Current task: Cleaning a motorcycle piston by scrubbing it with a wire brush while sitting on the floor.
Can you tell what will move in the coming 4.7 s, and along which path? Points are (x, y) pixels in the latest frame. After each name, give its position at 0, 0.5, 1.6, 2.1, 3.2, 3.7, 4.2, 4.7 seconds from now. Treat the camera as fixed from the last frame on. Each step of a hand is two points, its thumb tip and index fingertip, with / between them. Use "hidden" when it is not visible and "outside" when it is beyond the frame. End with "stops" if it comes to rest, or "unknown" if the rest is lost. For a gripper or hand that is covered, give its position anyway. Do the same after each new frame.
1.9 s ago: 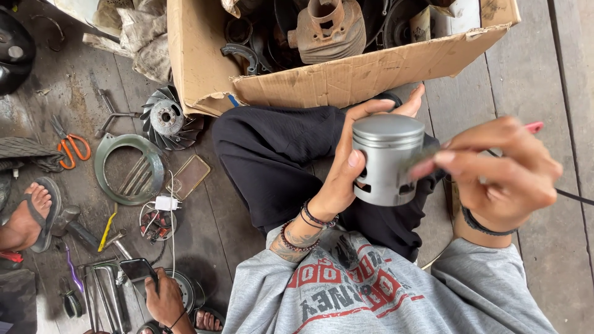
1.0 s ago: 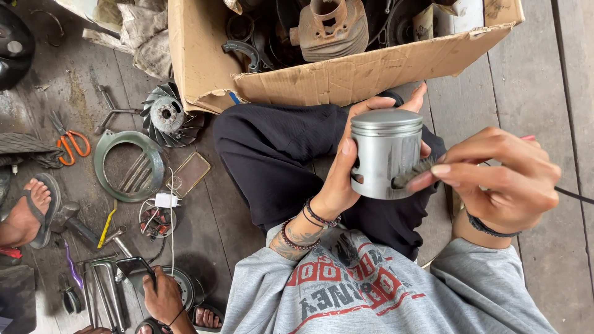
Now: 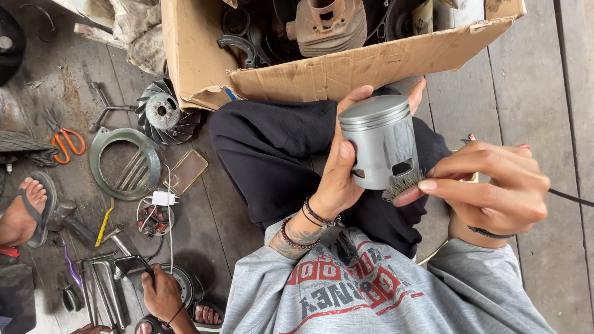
silver metal piston: (380, 143) (381, 142) (397, 147) (402, 154) (416, 165) (409, 161) (407, 157) (405, 158)
red-handled wire brush: (449, 176) (458, 167) (460, 155) (444, 179) (431, 211) (454, 184) (444, 194) (445, 192)
left hand: (350, 144)/(368, 90) (375, 181)/(355, 96) (402, 208)/(357, 128) (416, 219)/(369, 115) (418, 221)/(424, 138) (419, 216)/(417, 132) (420, 214)/(411, 125) (418, 212)/(409, 127)
right hand: (431, 187)/(427, 188) (438, 176)/(448, 172) (460, 165)/(470, 156) (437, 183)/(448, 175) (424, 222)/(426, 215) (443, 196)/(460, 174) (436, 200)/(438, 187) (428, 197)/(438, 182)

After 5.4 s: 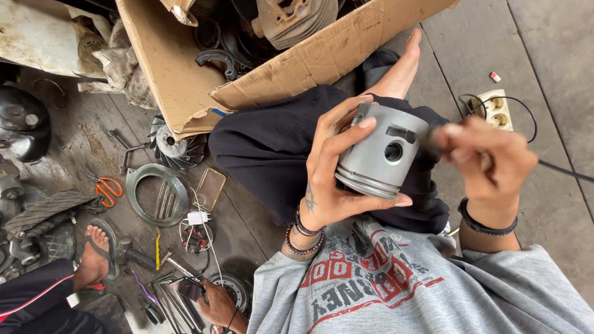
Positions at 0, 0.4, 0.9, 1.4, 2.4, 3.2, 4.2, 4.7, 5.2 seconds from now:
silver metal piston: (381, 150) (386, 153) (387, 153) (377, 152) (376, 139) (380, 140) (381, 141) (387, 145) (387, 145)
red-handled wire brush: (455, 141) (449, 163) (463, 138) (435, 177) (480, 106) (474, 132) (504, 105) (512, 89) (493, 110)
left hand: (411, 201)/(374, 121) (416, 200)/(379, 122) (417, 202)/(380, 125) (407, 205)/(363, 119) (394, 200)/(357, 106) (386, 191)/(363, 103) (391, 198)/(363, 109) (406, 202)/(369, 113) (405, 205)/(367, 112)
right hand: (451, 147)/(450, 129) (445, 169)/(444, 162) (456, 146)/(461, 130) (425, 187)/(422, 180) (450, 111)/(443, 133) (427, 152)/(412, 162) (454, 122)/(438, 126) (472, 107)/(453, 103) (443, 142)/(427, 141)

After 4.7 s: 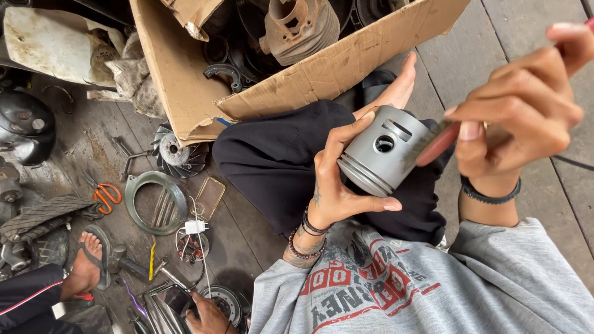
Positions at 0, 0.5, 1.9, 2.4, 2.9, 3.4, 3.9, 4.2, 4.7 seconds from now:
silver metal piston: (384, 151) (384, 151) (388, 154) (386, 154) (386, 158) (384, 174) (388, 171) (394, 170) (394, 170)
red-handled wire brush: (497, 100) (480, 118) (500, 106) (496, 101) (468, 134) (455, 174) (459, 166) (466, 166) (488, 127)
left hand: (401, 206)/(368, 121) (400, 209)/(366, 120) (414, 210)/(380, 125) (412, 211)/(377, 124) (388, 203)/(360, 111) (402, 216)/(356, 130) (410, 212)/(367, 128) (413, 209)/(376, 128) (414, 206)/(377, 126)
right hand: (461, 115)/(444, 113) (435, 147)/(421, 146) (461, 121)/(448, 121) (465, 111)/(458, 109) (449, 140)/(471, 122) (439, 187)/(440, 178) (444, 173)/(444, 163) (436, 175)/(438, 169) (448, 140)/(430, 156)

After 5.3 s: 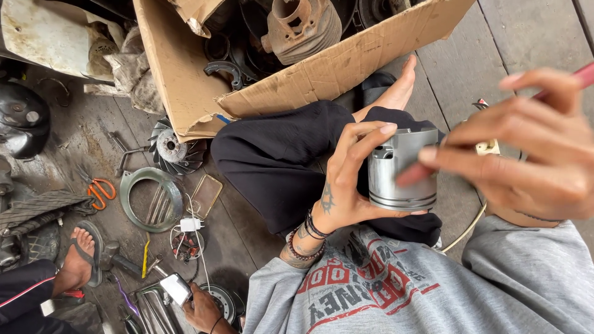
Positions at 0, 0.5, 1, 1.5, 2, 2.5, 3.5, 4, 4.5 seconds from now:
silver metal piston: (402, 170) (406, 168) (407, 168) (405, 169) (404, 169) (402, 168) (399, 167) (392, 166) (392, 162)
red-handled wire brush: (492, 130) (487, 117) (486, 138) (485, 146) (486, 137) (493, 144) (481, 136) (490, 127) (497, 127)
left hand: (415, 206)/(390, 127) (424, 204)/(394, 126) (424, 204)/(395, 127) (422, 202)/(391, 129) (421, 200)/(390, 129) (419, 201)/(388, 127) (420, 203)/(383, 124) (414, 204)/(368, 123) (413, 202)/(371, 121)
right hand: (458, 149)/(428, 158) (462, 126)/(442, 123) (470, 147)/(438, 154) (477, 161)/(438, 161) (462, 146)/(443, 152) (472, 171)/(432, 175) (453, 140)/(439, 149) (444, 153)/(435, 156) (473, 132)/(455, 140)

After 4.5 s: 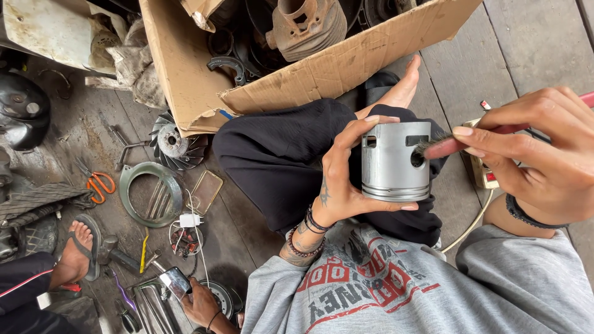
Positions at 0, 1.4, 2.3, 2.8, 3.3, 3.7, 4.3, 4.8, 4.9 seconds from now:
silver metal piston: (395, 161) (399, 162) (387, 161) (389, 161) (386, 162) stops
red-handled wire brush: (501, 128) (494, 108) (452, 139) (455, 146) (453, 159) (450, 165) (454, 135) (437, 111) (443, 117)
left hand: (415, 202)/(375, 119) (420, 200)/(379, 123) (413, 205)/(362, 121) (413, 205)/(364, 121) (411, 206)/(362, 121) (411, 207)/(360, 120) stops
right hand: (476, 133)/(459, 140) (428, 125)/(429, 123) (436, 158)/(440, 154) (437, 165)/(443, 152) (439, 173)/(438, 161) (441, 178)/(441, 165) (432, 148)/(448, 140) (426, 125)/(433, 134) (429, 132)/(429, 151)

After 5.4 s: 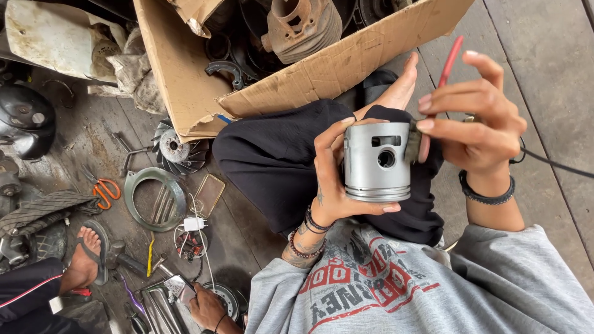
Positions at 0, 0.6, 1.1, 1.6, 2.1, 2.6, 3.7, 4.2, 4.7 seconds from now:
silver metal piston: (377, 161) (382, 162) (392, 164) (397, 167) stops
red-handled wire brush: (436, 100) (443, 116) (450, 119) (462, 119) (468, 119) (495, 109) (481, 118) (496, 121) (490, 108)
left hand: (400, 206)/(350, 122) (407, 205)/(357, 121) (419, 200)/(367, 124) (422, 201)/(372, 125) (417, 202)/(371, 125) (421, 201)/(381, 124) stops
right hand: (420, 116)/(422, 132) (424, 115)/(428, 110) (425, 122)/(432, 112) (445, 117)/(451, 105) (443, 117)/(447, 105) (444, 113)/(448, 104) (426, 128)/(421, 130) (435, 131)/(439, 129) (429, 111)/(428, 120)

